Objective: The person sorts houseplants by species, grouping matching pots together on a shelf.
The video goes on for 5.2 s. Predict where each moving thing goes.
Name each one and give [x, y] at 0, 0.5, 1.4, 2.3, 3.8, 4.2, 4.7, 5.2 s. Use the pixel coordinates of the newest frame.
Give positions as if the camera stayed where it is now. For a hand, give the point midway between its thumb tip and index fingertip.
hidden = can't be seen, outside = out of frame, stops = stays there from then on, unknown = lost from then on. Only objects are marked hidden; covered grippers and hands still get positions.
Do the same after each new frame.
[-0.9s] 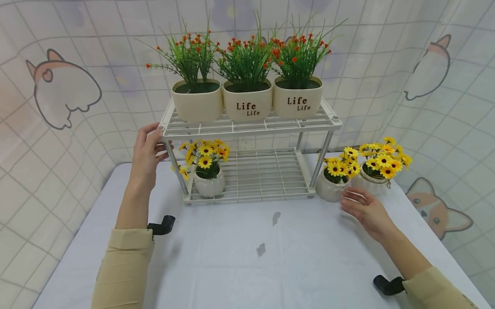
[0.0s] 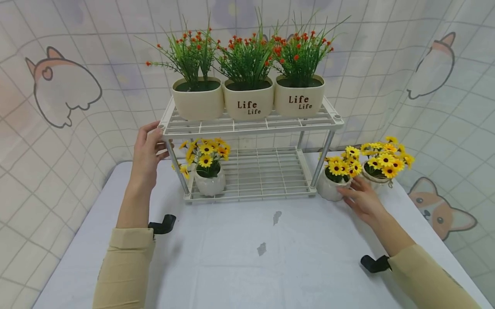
white pot of yellow flowers: [336, 179] [336, 179] [336, 179] [336, 180] [293, 190] [279, 182] [267, 178] [256, 175]
right hand: [341, 179] [336, 178] [334, 175] [334, 176] [294, 184] [281, 179] [271, 178] [261, 174]

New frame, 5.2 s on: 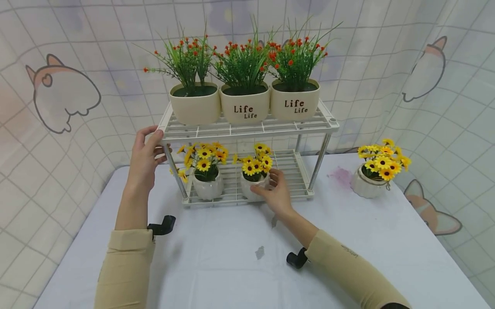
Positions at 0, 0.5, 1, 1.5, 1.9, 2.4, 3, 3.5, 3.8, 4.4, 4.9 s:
right hand: [259, 177] [250, 173] [253, 177] [273, 188] [304, 190] [340, 187] [371, 183] [372, 178] [370, 175] stops

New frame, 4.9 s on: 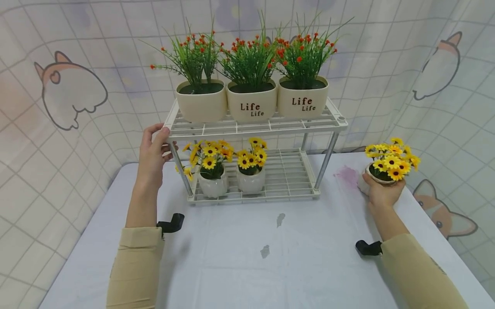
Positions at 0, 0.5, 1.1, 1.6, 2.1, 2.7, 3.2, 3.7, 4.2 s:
twine-tied pot of yellow flowers: [382, 173] [383, 175] [378, 178] [356, 189] [331, 198] [302, 192] [294, 179] [291, 175] [289, 170]
right hand: [375, 172] [378, 175] [372, 176] [351, 186] [329, 196] [302, 189] [292, 178] [297, 180] [295, 176]

